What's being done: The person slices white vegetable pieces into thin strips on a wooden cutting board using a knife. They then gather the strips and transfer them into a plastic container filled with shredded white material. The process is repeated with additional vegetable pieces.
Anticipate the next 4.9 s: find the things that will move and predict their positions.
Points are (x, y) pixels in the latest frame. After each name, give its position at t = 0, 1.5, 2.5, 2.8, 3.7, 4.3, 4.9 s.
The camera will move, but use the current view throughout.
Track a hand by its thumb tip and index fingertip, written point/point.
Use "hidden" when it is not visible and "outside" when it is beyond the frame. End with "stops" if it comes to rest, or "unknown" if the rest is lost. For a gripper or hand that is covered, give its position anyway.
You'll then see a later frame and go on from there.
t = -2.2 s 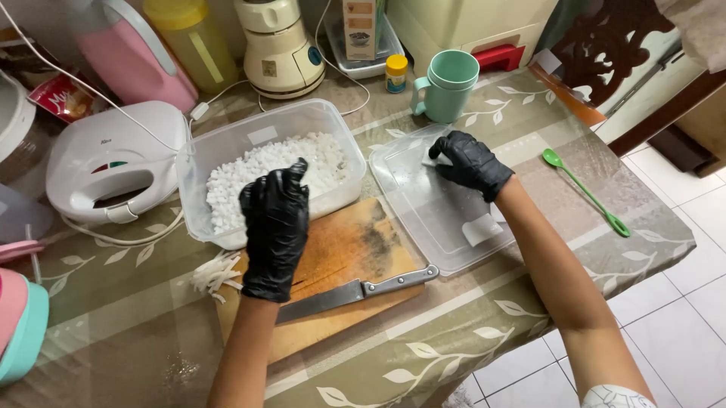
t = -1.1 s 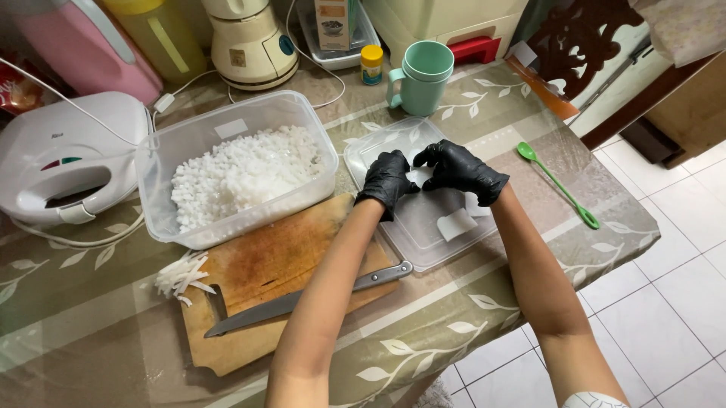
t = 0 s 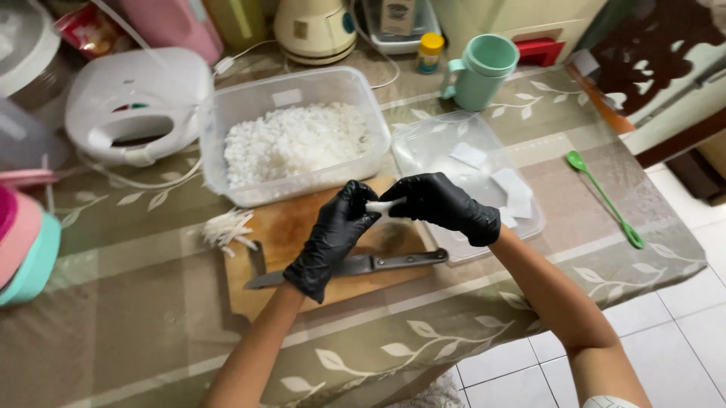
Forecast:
steel kitchen knife: (349, 266) (348, 250) (355, 221) (353, 222) (360, 220) stops
white vegetable slice stack: (382, 206) (317, 245) (321, 243) stops
left hand: (382, 208)/(377, 194) (260, 217)/(255, 213) (371, 273)/(346, 243) (374, 272)/(349, 242) (374, 276)/(348, 246) stops
right hand: (388, 208)/(379, 191) (356, 256)/(350, 248) (372, 217)/(363, 218) (370, 220)/(361, 219) (376, 218)/(368, 218) (370, 222)/(363, 221) (377, 220)/(368, 221)

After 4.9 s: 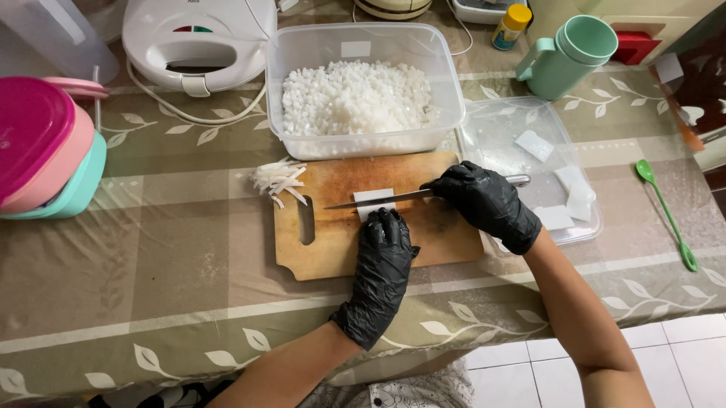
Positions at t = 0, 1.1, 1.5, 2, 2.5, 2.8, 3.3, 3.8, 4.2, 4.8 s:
steel kitchen knife: (425, 193) (433, 195) (429, 201) (436, 198) (431, 202) (431, 203) (426, 203) (443, 197) (462, 198) (455, 260)
left hand: (415, 249)/(397, 218) (415, 249)/(399, 220) (416, 248)/(398, 220) (415, 247)/(398, 219) (413, 250)/(398, 224) (414, 249)/(399, 224) (416, 247)/(401, 223) (414, 247)/(401, 225) (376, 223)/(370, 213) (365, 216)/(357, 209)
right hand: (440, 194)/(429, 193) (450, 198)/(440, 195) (443, 202)/(435, 201) (452, 199)/(444, 198) (445, 202)/(440, 203) (443, 204)/(438, 203) (440, 204)/(434, 203) (460, 197)/(452, 197) (481, 206)/(475, 202) (461, 276)/(456, 263)

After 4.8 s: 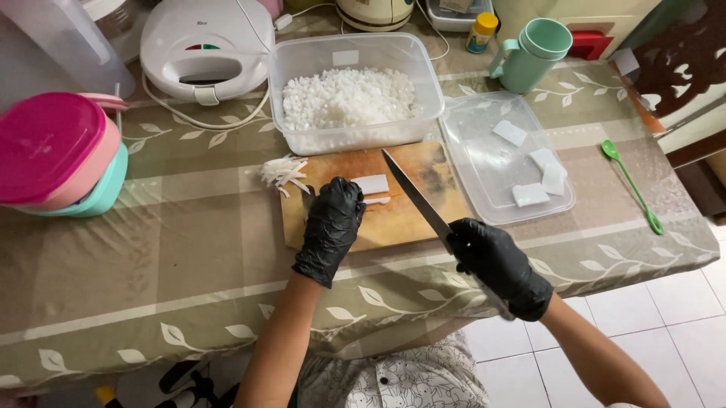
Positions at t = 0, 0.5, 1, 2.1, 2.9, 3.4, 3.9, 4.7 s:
steel kitchen knife: (444, 231) (424, 276) (421, 280) (436, 198) (442, 175) (438, 182) (457, 208) (407, 240)
left hand: (362, 202)/(355, 196) (360, 203)/(353, 196) (362, 196)/(353, 189) (290, 172)/(287, 165) (326, 166)/(317, 154) (355, 178)/(353, 157) (372, 197)/(363, 168) (380, 194)/(376, 174)
right hand: (450, 244)/(445, 234) (426, 278)/(414, 253) (426, 283)/(411, 257) (448, 195)/(440, 195) (457, 172)/(445, 168) (453, 180)/(444, 178) (460, 212)/(458, 205) (405, 243)/(406, 217)

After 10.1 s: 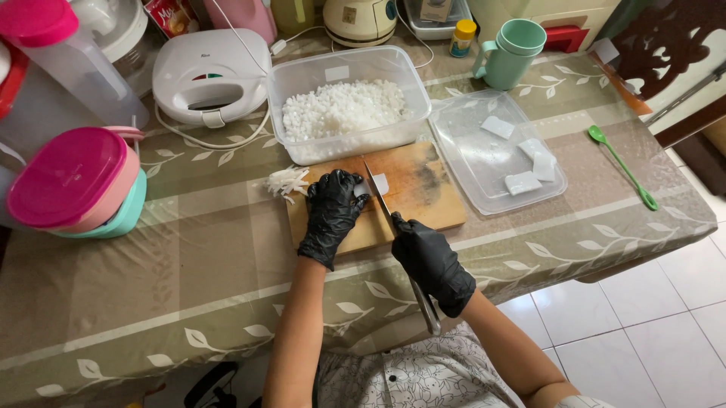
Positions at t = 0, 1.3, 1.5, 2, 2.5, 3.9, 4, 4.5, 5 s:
steel kitchen knife: (398, 239) (397, 239) (397, 239) (396, 241) (395, 239) (390, 243) (391, 243) (388, 242) (380, 233)
left hand: (366, 195)/(358, 177) (358, 197)/(351, 177) (357, 196)/(348, 178) (356, 196)/(350, 179) (358, 196)/(357, 188) (357, 194)/(349, 183) stops

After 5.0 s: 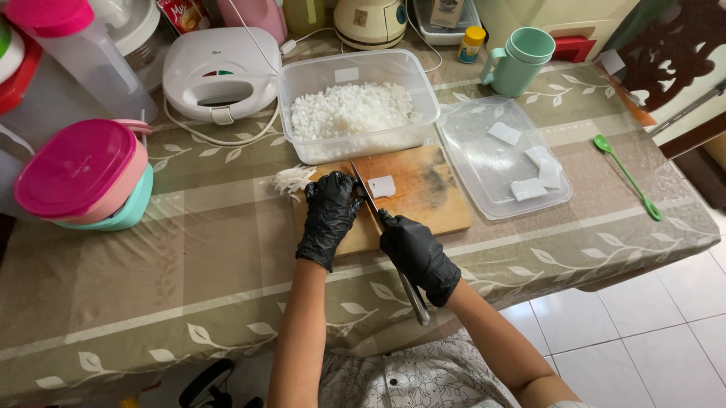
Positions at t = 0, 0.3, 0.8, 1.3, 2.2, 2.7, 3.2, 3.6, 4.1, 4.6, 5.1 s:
steel kitchen knife: (385, 235) (394, 244) (409, 228) (411, 212) (392, 209) stops
white vegetable slice stack: (378, 187) (378, 188) (378, 185) (378, 185) (379, 183) (381, 184) (381, 183) (380, 183) (379, 180) (379, 145) (360, 83)
left hand: (363, 195)/(352, 184) (363, 195)/(352, 183) (357, 179)/(350, 163) (364, 180)/(359, 160) (375, 197)/(360, 171) (374, 195)/(358, 177) (379, 186)/(368, 181) (374, 184)/(368, 180) (378, 186)/(369, 175) (384, 161)/(373, 142) (366, 88)/(358, 84)
right hand: (383, 239)/(385, 224) (390, 246)/(388, 226) (411, 232)/(400, 210) (409, 215)/(395, 197) (395, 209)/(388, 195) (386, 195)/(379, 171) (386, 194)/(376, 172) (384, 197)/(377, 174) (375, 191)/(373, 174) (383, 149)/(373, 131) (375, 88)/(360, 76)

